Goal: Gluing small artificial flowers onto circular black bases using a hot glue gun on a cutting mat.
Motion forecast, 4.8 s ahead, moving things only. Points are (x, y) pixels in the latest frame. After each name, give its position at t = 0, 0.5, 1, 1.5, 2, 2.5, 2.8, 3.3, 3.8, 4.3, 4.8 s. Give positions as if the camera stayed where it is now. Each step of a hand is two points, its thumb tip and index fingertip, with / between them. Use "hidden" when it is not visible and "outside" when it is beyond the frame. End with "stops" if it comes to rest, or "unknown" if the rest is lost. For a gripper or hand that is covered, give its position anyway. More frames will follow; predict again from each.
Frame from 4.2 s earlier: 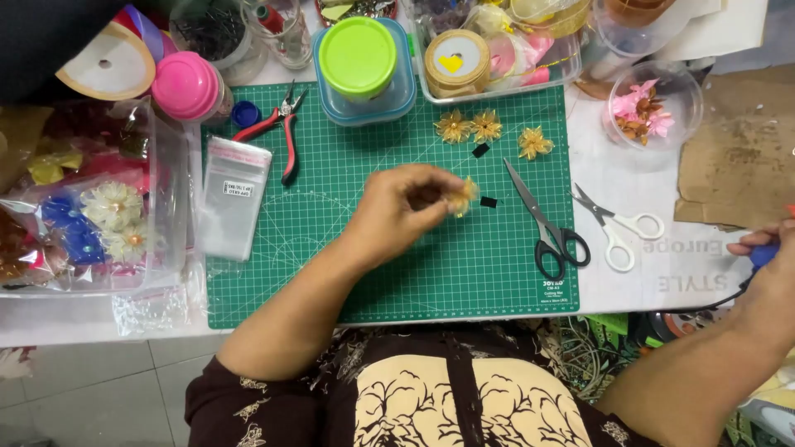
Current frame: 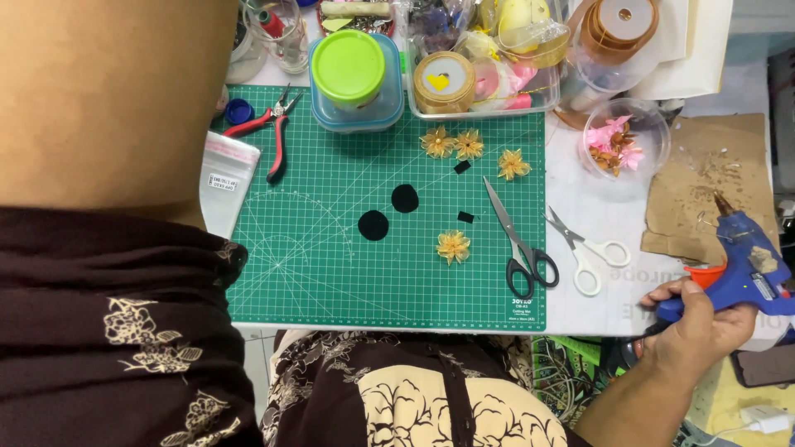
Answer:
blue hot glue gun: (749, 263) (749, 263) (737, 263) (717, 268) (706, 261) (677, 261) (572, 276) (515, 266) (503, 263) stops
small golden fabric flower: (453, 247) (453, 247) (453, 247) (453, 247) (457, 253) (459, 256) (449, 212) (443, 204) stops
right hand: (690, 283)/(711, 280) (688, 284)/(716, 278) (686, 283)/(714, 281) (684, 285)/(693, 287) (691, 283)/(687, 281) (652, 282)/(653, 275) (560, 295)/(593, 271) (503, 286)/(512, 269) (494, 277)/(497, 271) stops

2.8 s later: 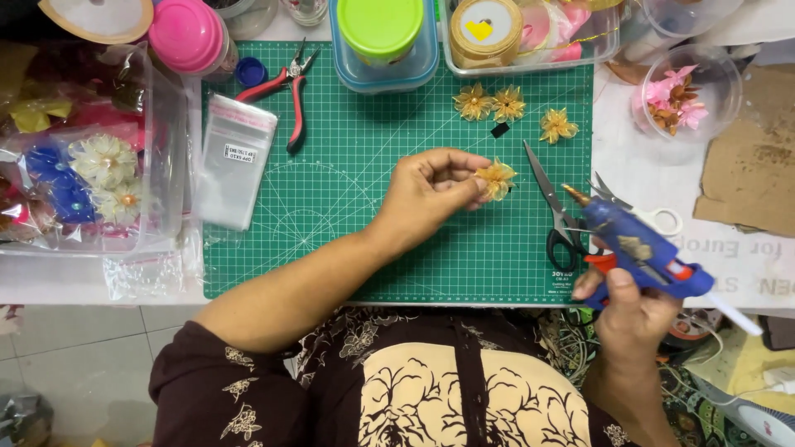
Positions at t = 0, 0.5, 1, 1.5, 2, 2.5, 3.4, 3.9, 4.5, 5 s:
blue hot glue gun: (635, 248) (573, 240) (561, 238) (556, 236) (559, 237) (563, 235) (708, 194) (777, 175) (788, 189) (788, 189)
small golden fabric flower: (496, 180) (488, 172) (491, 172) (491, 172) (489, 171) (492, 174) (467, 143) (464, 137) (467, 139) (482, 118)
left hand: (485, 185)/(488, 167) (474, 177)/(467, 143) (475, 179)/(470, 144) (474, 179)/(471, 143) (471, 178)/(469, 145) (475, 181)/(472, 147) (452, 147)/(443, 124) (447, 140)/(438, 117) (451, 140)/(444, 116) (468, 124)/(454, 94)
right hand: (613, 268)/(651, 242) (551, 259)/(559, 241) (542, 250)/(544, 244) (539, 252)/(541, 244) (538, 252)/(545, 241) (546, 251)/(553, 235) (773, 218)/(735, 238) (758, 195)/(789, 203) (590, 165)/(584, 146) (568, 110)/(565, 90)

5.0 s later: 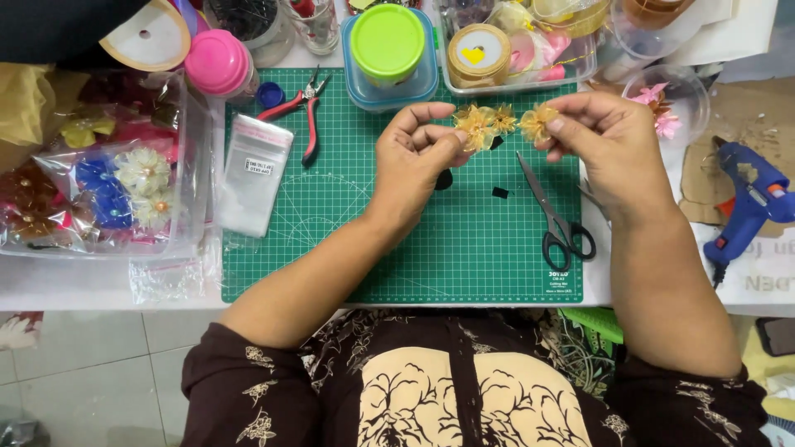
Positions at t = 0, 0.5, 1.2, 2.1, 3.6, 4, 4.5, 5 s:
small golden fabric flower: (476, 130) (475, 120) (486, 136) (477, 128) (466, 125) (468, 125) (469, 125) (485, 144)
small golden fabric flower: (539, 124) (477, 175) (492, 157) (491, 160) (465, 159) (470, 157) (490, 149) (523, 124)
left hand: (463, 135)/(451, 110) (461, 129)/(448, 104) (475, 148)/(462, 121) (463, 140)/(452, 114) (451, 134)/(438, 112) (452, 137)/(439, 114) (453, 132)/(440, 113) (472, 151)/(467, 142)
right hand: (551, 122)/(548, 106) (487, 178)/(490, 166) (508, 151)/(519, 137) (504, 160)/(513, 153) (470, 165)/(471, 165) (459, 172)/(474, 160) (502, 153)/(503, 154) (534, 132)/(532, 130)

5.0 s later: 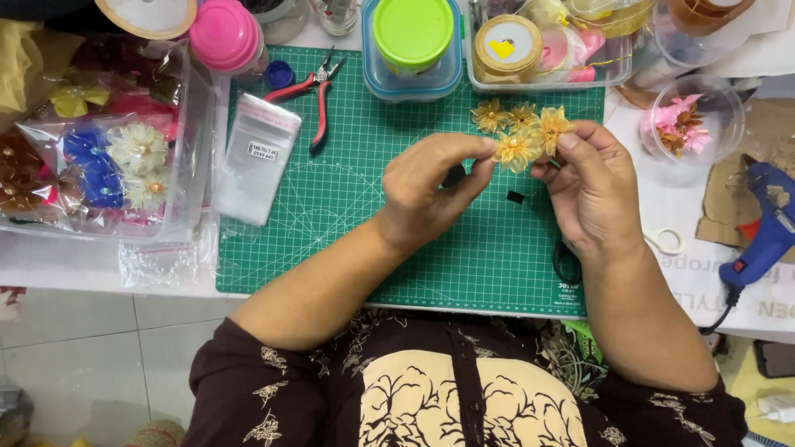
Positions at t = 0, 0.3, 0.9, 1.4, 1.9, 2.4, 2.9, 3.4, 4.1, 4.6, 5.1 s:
small golden fabric flower: (514, 150) (517, 162) (507, 145) (514, 157) (498, 133) (499, 131) (491, 131) (498, 131) (517, 150) (508, 149) (513, 161)
small golden fabric flower: (550, 129) (546, 129) (542, 134) (535, 133) (535, 135) (532, 137) (516, 139) (512, 137) (536, 139) (564, 124) (537, 135)
left hand: (498, 156)/(496, 147) (504, 167)/(507, 168) (484, 149)/(481, 129) (502, 171)/(507, 175) (479, 136)/(481, 122) (477, 136)/(477, 125) (485, 144)/(472, 103) (493, 147)/(474, 109) (507, 164)/(489, 118) (504, 164)/(488, 112) (507, 175)/(495, 124)
right hand: (561, 139)/(559, 137) (560, 139)/(556, 135) (554, 141)/(548, 140) (548, 142)/(543, 145) (549, 144)/(545, 144) (545, 145)/(540, 145) (528, 150)/(524, 148) (527, 149)/(529, 137) (545, 147)/(542, 143) (579, 133)/(580, 134) (559, 149)/(562, 147)

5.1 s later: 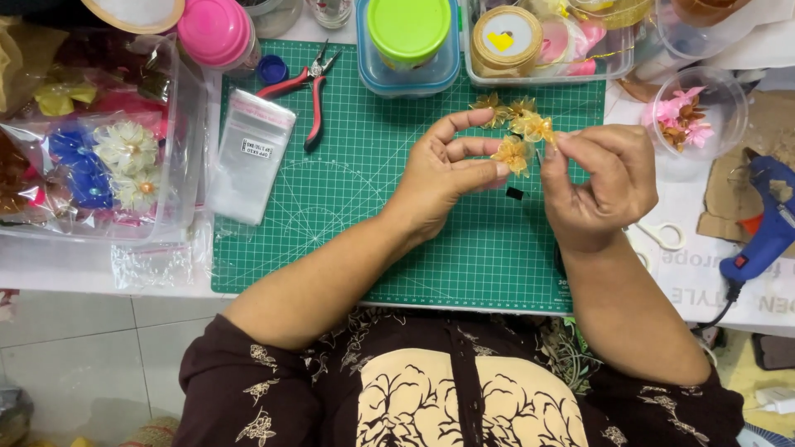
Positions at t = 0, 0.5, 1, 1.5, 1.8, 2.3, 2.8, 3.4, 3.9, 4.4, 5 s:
small golden fabric flower: (534, 129) (520, 142) (516, 144) (517, 145) (515, 147) (522, 148) (526, 145) (519, 141) (510, 141) (518, 150) (515, 147)
left hand: (504, 170)/(491, 118) (505, 167)/(493, 118) (505, 168)/(485, 112) (503, 170)/(488, 108) (501, 168)/(485, 108) (502, 164)/(491, 114) (504, 166)/(503, 142) (491, 151)/(487, 109) (512, 163)/(485, 97) (521, 174)/(496, 97) (512, 166)/(489, 107)
right hand: (557, 143)/(560, 141) (539, 150)/(542, 149) (529, 153)/(524, 159) (528, 156)/(523, 163) (515, 174)/(521, 164) (527, 157)/(537, 147) (536, 153)/(542, 144) (530, 145)/(534, 142) (518, 155)/(533, 140) (523, 159)/(554, 116) (521, 152)/(549, 127)

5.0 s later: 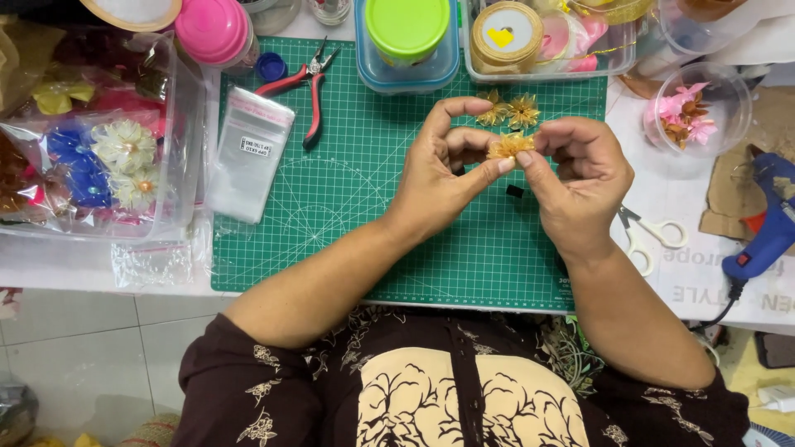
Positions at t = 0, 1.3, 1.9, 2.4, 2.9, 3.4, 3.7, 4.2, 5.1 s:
left hand: (512, 165)/(488, 105) (494, 145)/(483, 91) (504, 157)/(482, 92) (495, 156)/(483, 98) (496, 160)/(490, 107) (505, 154)/(464, 69) (510, 159)/(479, 76) (515, 171)/(478, 81) (501, 155)/(477, 84)
right hand: (520, 150)/(549, 125) (520, 149)/(527, 151) (520, 149)/(525, 153) (522, 153)/(527, 154) (524, 149)/(527, 153) (533, 148)/(534, 147) (519, 156)/(523, 139) (511, 154)/(522, 154) (511, 151)/(515, 141)

